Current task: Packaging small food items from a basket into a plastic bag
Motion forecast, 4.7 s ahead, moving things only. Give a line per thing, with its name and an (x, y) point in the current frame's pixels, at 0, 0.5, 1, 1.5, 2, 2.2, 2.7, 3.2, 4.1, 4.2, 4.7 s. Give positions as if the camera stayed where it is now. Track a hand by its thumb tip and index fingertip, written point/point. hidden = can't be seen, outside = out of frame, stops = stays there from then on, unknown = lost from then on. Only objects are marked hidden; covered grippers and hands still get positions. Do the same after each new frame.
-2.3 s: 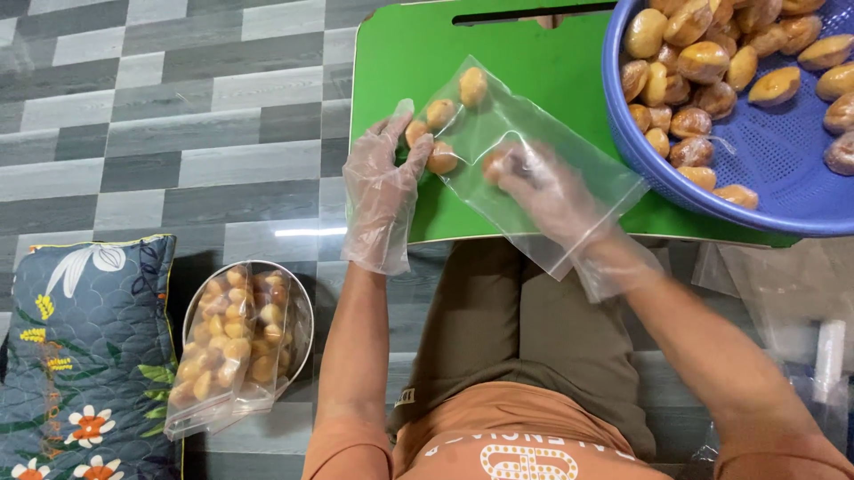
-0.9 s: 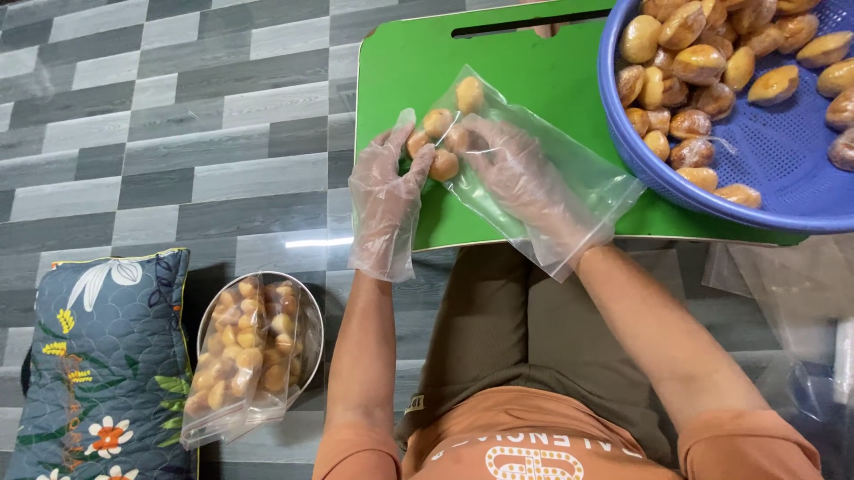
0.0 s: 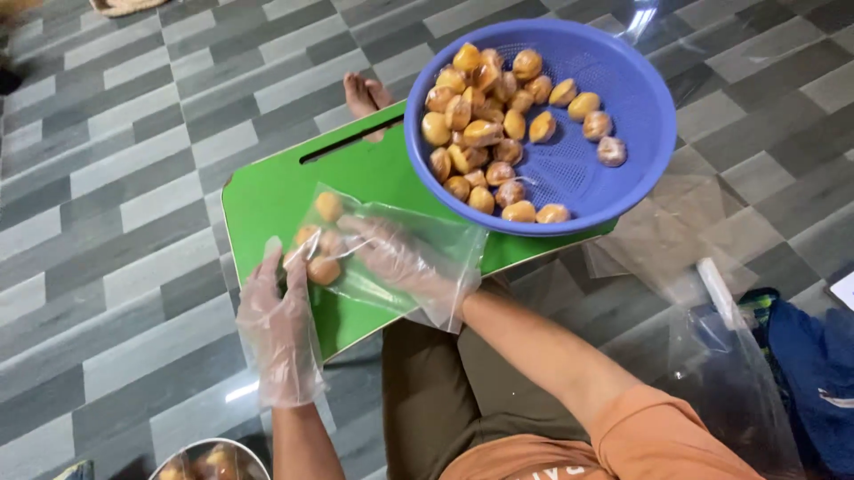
clear zip bag: (387, 260) (391, 262) (391, 261) (392, 259) (387, 259) (386, 261) (386, 259) (386, 260) (388, 263) (391, 266) (401, 272)
left hand: (305, 261)/(284, 252) (308, 265)/(289, 250) (309, 265)/(287, 251) (299, 267)/(285, 256) (291, 267)/(284, 255) (287, 274)/(281, 259) (283, 271)/(276, 257) (281, 276)/(275, 260) (293, 274)/(290, 262) (290, 280)/(283, 266) (306, 273)/(293, 263)
right hand: (353, 236)/(332, 220) (353, 240)/(341, 229) (353, 240)/(340, 230) (342, 248)/(334, 249) (347, 248)/(335, 241) (347, 253)/(335, 246) (347, 247)/(335, 242) (351, 250)/(335, 254) (342, 255)/(334, 253) (345, 260)/(339, 254) (467, 323)/(450, 308)

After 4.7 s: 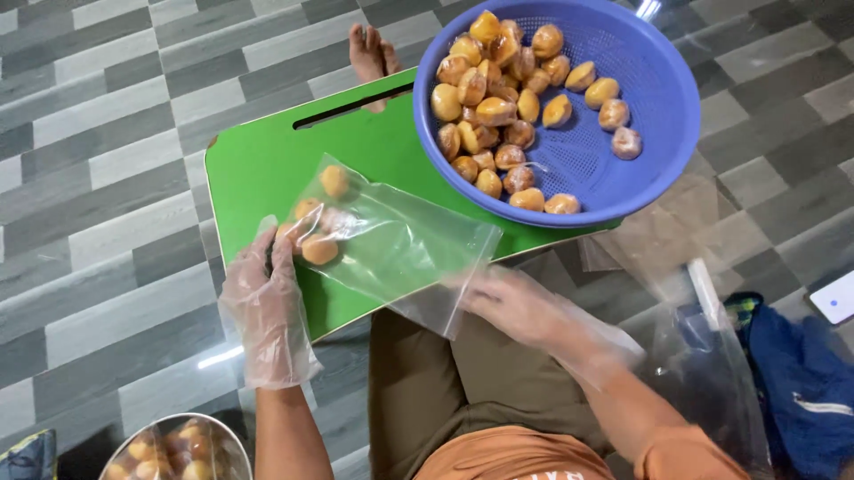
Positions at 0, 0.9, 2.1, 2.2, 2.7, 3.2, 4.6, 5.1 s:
green lap table: (404, 184) (397, 187) (376, 168) (373, 170) (433, 186) (444, 186) (437, 203) (437, 203)
blue plastic basket: (556, 107) (543, 107) (486, 86) (481, 95) (569, 134) (555, 123) (558, 141) (558, 141)
clear zip bag: (394, 244) (405, 259) stops
golden wrapped pastry: (562, 205) (562, 205) (562, 205) (562, 205) (562, 205) (562, 205) (566, 223) (568, 193)
left hand: (291, 239)/(277, 227) (238, 276)/(237, 260) (220, 286)/(208, 282) (218, 289)/(212, 288) (257, 279)/(249, 268) (275, 268)/(269, 298) (289, 255)/(274, 242) (291, 263)/(272, 253)
right hand: (459, 301)/(442, 285) (638, 214)/(629, 219) (646, 225)/(638, 212) (636, 218)/(628, 207) (585, 202)/(582, 194) (609, 179)/(607, 177) (583, 234)/(566, 212) (579, 202)/(576, 187)

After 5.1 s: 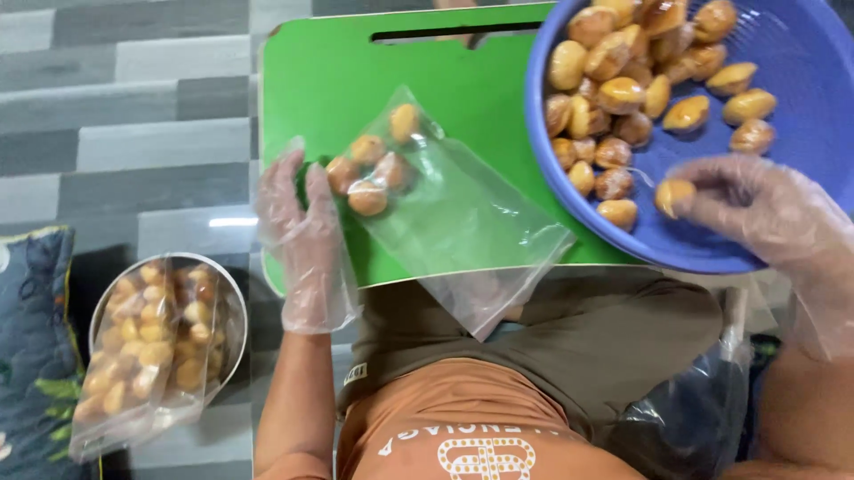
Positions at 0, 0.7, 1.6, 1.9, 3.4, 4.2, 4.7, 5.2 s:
clear zip bag: (447, 216) (447, 216) (456, 206) (457, 203) (460, 193) (451, 200) (449, 201) (441, 200)
golden wrapped pastry: (675, 197) (734, 349) (482, 266) (460, 249) (423, 139) (418, 127) stops
left hand: (319, 176)/(300, 156) (321, 172)/(301, 151) (373, 188)/(347, 147) (380, 193)/(356, 152) (390, 196)/(359, 147) (391, 195)/(361, 143) (383, 195)/(357, 145) (383, 195)/(356, 147)
right hand: (678, 207)/(682, 185) (743, 377)/(741, 326) (480, 287)/(466, 247) (491, 266)/(438, 231) (450, 175)/(443, 151) (445, 177)/(442, 132) (437, 185)/(440, 137) (447, 177)/(429, 138)

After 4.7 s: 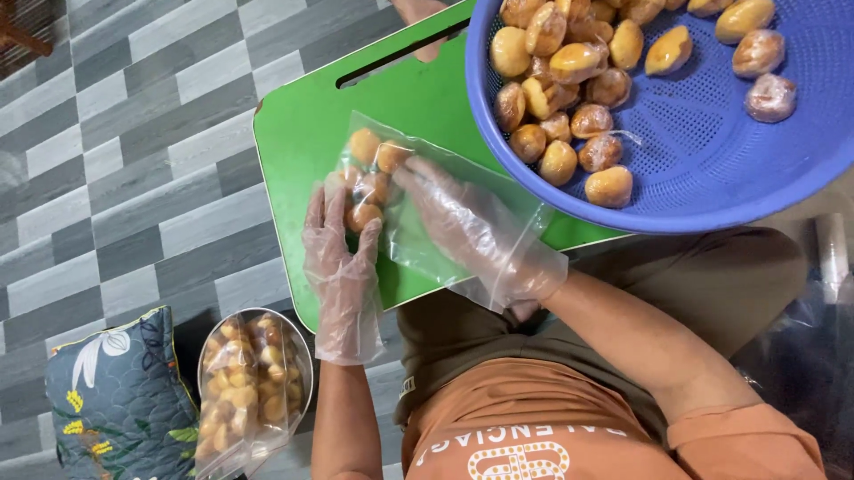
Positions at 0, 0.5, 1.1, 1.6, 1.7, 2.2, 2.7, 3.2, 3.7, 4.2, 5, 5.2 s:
clear zip bag: (447, 213) (444, 214) (444, 216) (449, 217) (443, 217) (430, 218) (438, 218) (437, 216) (433, 215) (437, 220) stops
golden wrapped pastry: (608, 187) (608, 187) (608, 187) (608, 187) (608, 187) (608, 187) (608, 187) (605, 184) (605, 177) (620, 150) (524, 275) (494, 279)
left hand: (382, 225)/(345, 189) (381, 226)/(346, 190) (383, 224)/(345, 187) (381, 227)/(344, 189) (380, 229)/(343, 191) (364, 222)/(328, 187) (360, 229)/(337, 193) (361, 227)/(334, 196) (359, 228)/(337, 198) (360, 230)/(338, 197) (349, 235)/(336, 210) (351, 238)/(336, 212)
right hand: (418, 207)/(402, 166) (430, 196)/(396, 168) (416, 225)/(382, 186) (426, 206)/(382, 175) (427, 197)/(387, 170) (471, 263)/(448, 228) (610, 296)/(567, 274) (626, 198)/(598, 170) (628, 194)/(598, 166) (628, 171)/(612, 127) (527, 300)/(512, 266) (506, 307)/(478, 269)

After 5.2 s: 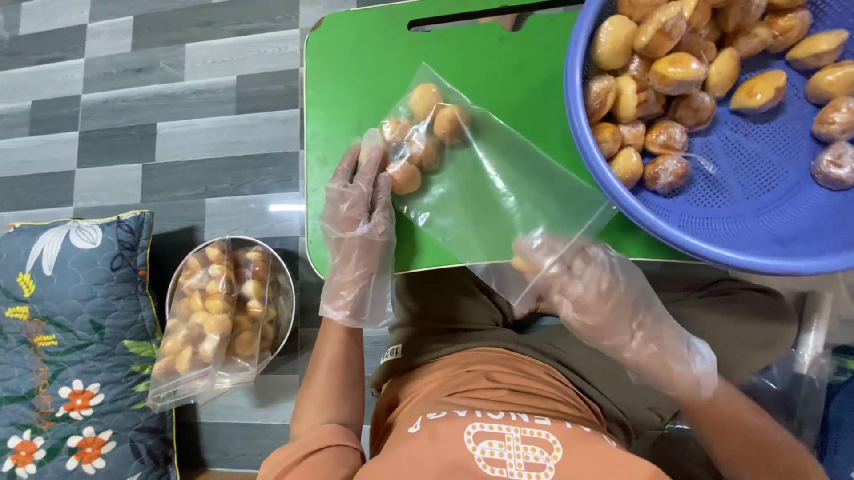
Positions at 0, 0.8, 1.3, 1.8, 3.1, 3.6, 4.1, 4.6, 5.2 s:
golden wrapped pastry: (527, 259) (435, 201) (425, 194) stops
pale wrapped pastry: (834, 165) (834, 165) (834, 165) (834, 165) (834, 165) (834, 165) (834, 165) (814, 167) (782, 163)
left hand: (388, 180)/(380, 148) (363, 182)/(367, 146) (360, 164)/(358, 141) (349, 162)/(361, 148) (418, 179)/(389, 137) (421, 173)/(389, 130) (411, 163)/(396, 130) stops
right hand: (535, 289)/(521, 243) (434, 218)/(430, 181) (441, 207)/(419, 173) (443, 200)/(431, 180) (456, 181)/(454, 130) (467, 188)/(480, 124) (793, 282)/(777, 253) (830, 161)/(820, 145) (786, 157)/(771, 127)

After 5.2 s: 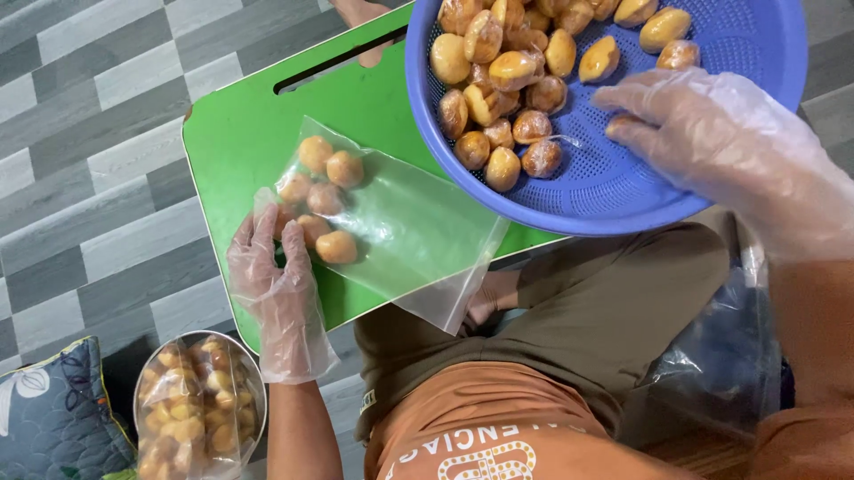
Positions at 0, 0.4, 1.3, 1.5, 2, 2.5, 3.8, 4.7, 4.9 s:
clear zip bag: (391, 227) (389, 225) (389, 226) (390, 227) (395, 222) (397, 225) (406, 230) stops
yellow wrapped pastry: (502, 169) (502, 169) (514, 162) (538, 179) (497, 300) (404, 249) (345, 225) (353, 225) (352, 223)
pale wrapped pastry: (624, 129) hidden hidden hidden (624, 168) stops
dark brown wrapped pastry: (542, 159) (554, 173) hidden hidden (560, 193) stops
right hand: (617, 127)/(602, 101) (573, 162)/(567, 156) (530, 178)/(509, 141) (544, 206)/(539, 175) (497, 326)/(489, 287) (404, 271)/(391, 252) (356, 234)/(350, 216) stops

